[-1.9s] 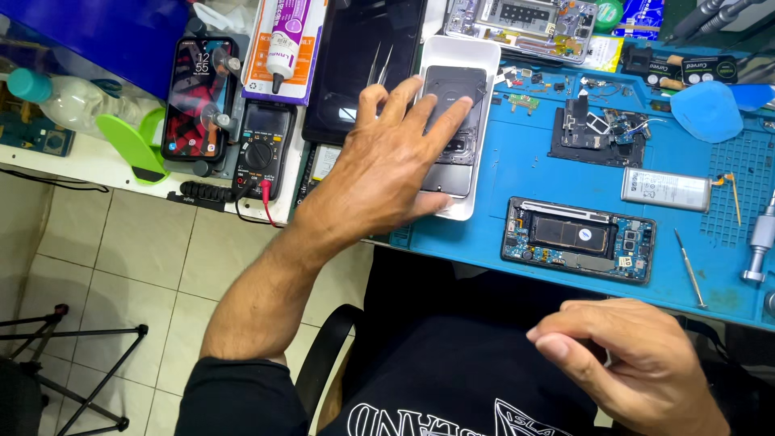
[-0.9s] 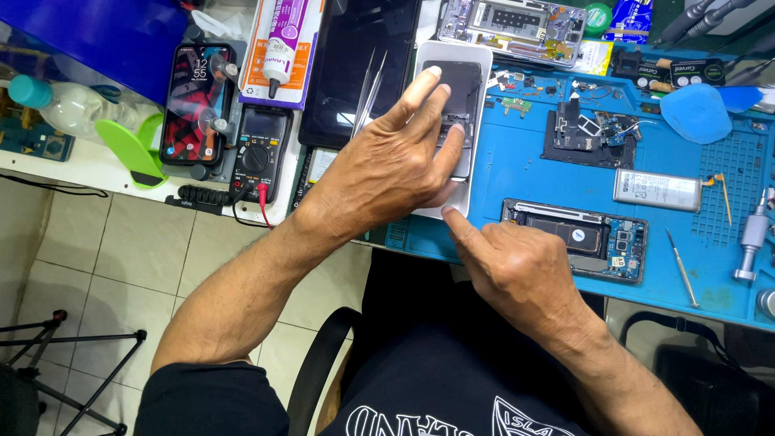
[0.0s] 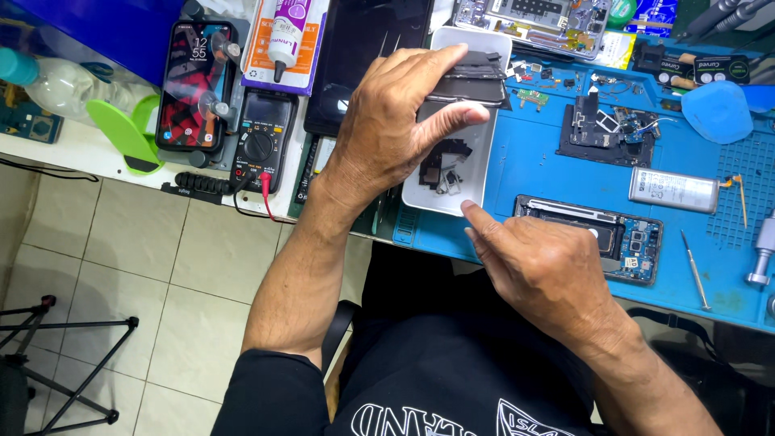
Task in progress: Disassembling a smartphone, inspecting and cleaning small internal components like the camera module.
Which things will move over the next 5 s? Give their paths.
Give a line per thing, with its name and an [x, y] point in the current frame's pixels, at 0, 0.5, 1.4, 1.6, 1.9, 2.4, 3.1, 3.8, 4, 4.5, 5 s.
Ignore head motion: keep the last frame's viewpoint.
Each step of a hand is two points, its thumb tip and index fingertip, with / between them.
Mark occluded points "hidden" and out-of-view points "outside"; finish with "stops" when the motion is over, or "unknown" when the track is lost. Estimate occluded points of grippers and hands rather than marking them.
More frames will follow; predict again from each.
stack of black phone panels and covers: [465, 80] [471, 73] [480, 68] [482, 69] [482, 71] [475, 90] [472, 92] [469, 87] [471, 86] [471, 85] [473, 77]
left hand: [484, 121]/[463, 49] [486, 104]/[470, 28] [488, 102]/[480, 32] [487, 102]/[479, 31] [487, 104]/[477, 38] [490, 147]/[471, 83] [489, 147]/[469, 82] [491, 136]/[467, 76] [490, 132]/[465, 74] [490, 131]/[467, 74] [486, 121]/[471, 65]
right hand: [476, 231]/[466, 205] [480, 183]/[482, 175] [459, 165]/[480, 155] [461, 163]/[479, 159] [468, 159]/[482, 159] [548, 184]/[546, 187] [559, 224]/[562, 222] [476, 174]/[472, 174] [462, 168]/[459, 172] [463, 161]/[473, 175] [464, 157]/[464, 166]

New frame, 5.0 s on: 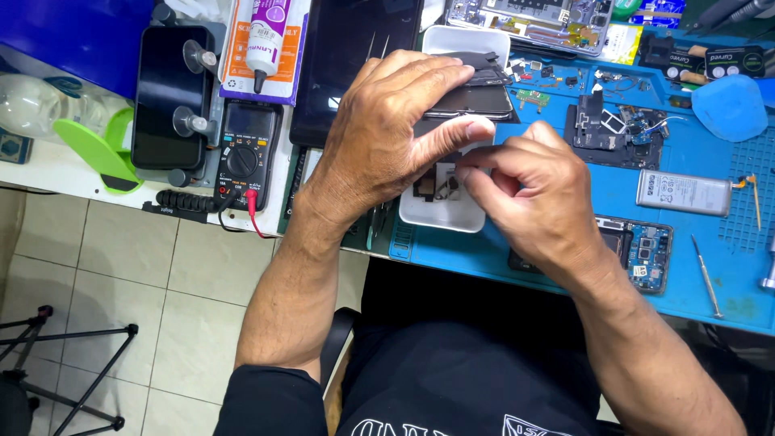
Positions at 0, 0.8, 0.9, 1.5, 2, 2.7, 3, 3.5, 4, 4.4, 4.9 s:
stack of black phone panels and covers: [470, 85] [474, 83] [475, 84] [475, 109] [474, 113] [472, 116] [470, 114] [472, 110] [472, 110] [476, 107] [487, 109]
tiny black camera module: [459, 168] [508, 181] [537, 189] outside [757, 228] [735, 233] [748, 230] [761, 222] [753, 222] [732, 226] [727, 225]
left hand: [486, 134]/[467, 71] [489, 126]/[476, 72] [489, 125]/[477, 74] [473, 190]/[468, 107] [466, 192]/[461, 119] [459, 192]/[461, 126] [454, 194]/[460, 133] [460, 188]/[464, 132] [454, 185]/[465, 131] [460, 175]/[466, 120] [474, 164]/[469, 114]
right hand: [462, 168]/[462, 178] [518, 173]/[514, 177] [542, 180]/[543, 187] [771, 203]/outside [748, 234]/[760, 217] [724, 236]/[743, 219] [736, 232]/[750, 229] [760, 226]/[767, 225] [754, 227]/[760, 226] [730, 229]/[737, 228] [733, 230]/[735, 228]

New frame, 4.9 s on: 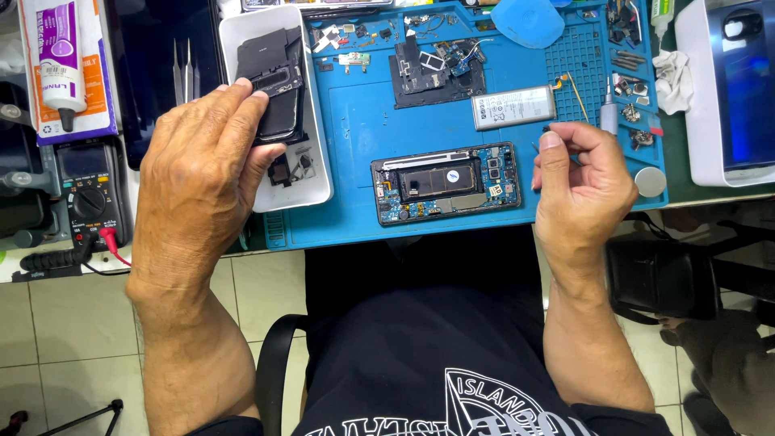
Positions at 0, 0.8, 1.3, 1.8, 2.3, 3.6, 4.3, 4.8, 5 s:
stack of black phone panels and covers: [272, 86] [268, 77] [270, 76] [271, 73] [267, 63] [281, 101] stops
tiny black camera module: [546, 130] [542, 129] [538, 129] [537, 130] [536, 129] [526, 131] [537, 134] [532, 149] [516, 161]
left hand: [283, 141]/[260, 95] [270, 122]/[247, 84] [276, 126]/[251, 86] [272, 116]/[249, 78] [264, 94]/[240, 70] [285, 171]/[281, 135] [434, 219]/[398, 142] [375, 167]/[408, 176] [394, 167]/[407, 181]
right hand: [551, 133]/[554, 130] [546, 132]/[549, 129] [543, 132]/[547, 129] [542, 131]/[545, 130] [540, 131]/[545, 129] [534, 134]/[533, 133] [544, 133]/[549, 130] [538, 148]/[540, 145] [525, 162]/[521, 159]

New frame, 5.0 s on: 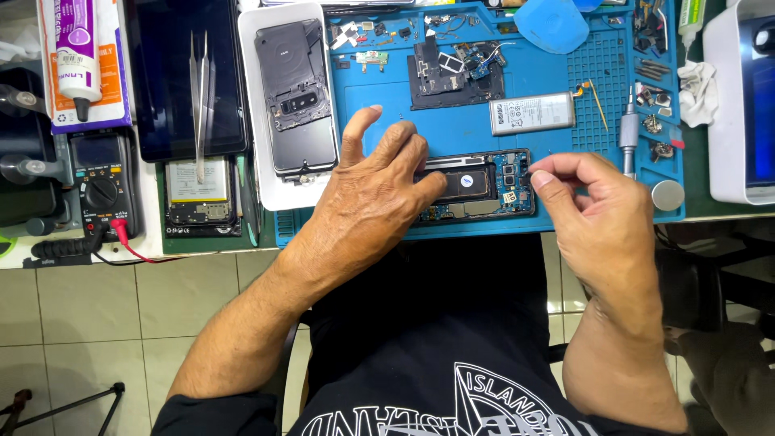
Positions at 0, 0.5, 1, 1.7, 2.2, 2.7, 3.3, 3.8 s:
tiny black camera module: [532, 171] [532, 176] [504, 174] [445, 190] [440, 187] [437, 193] stops
left hand: [409, 172]/[421, 187] [410, 169]/[422, 186] [430, 181]/[420, 209] [426, 195]/[429, 188] [420, 190]/[422, 195] [420, 195]/[416, 197] [421, 194]/[422, 192] [426, 198]/[427, 196]
right hand: [541, 172]/[537, 169] [540, 176]/[537, 182] [510, 179]/[508, 183] [459, 185]/[458, 194] [453, 182]/[455, 190] [455, 191]/[453, 195] stops

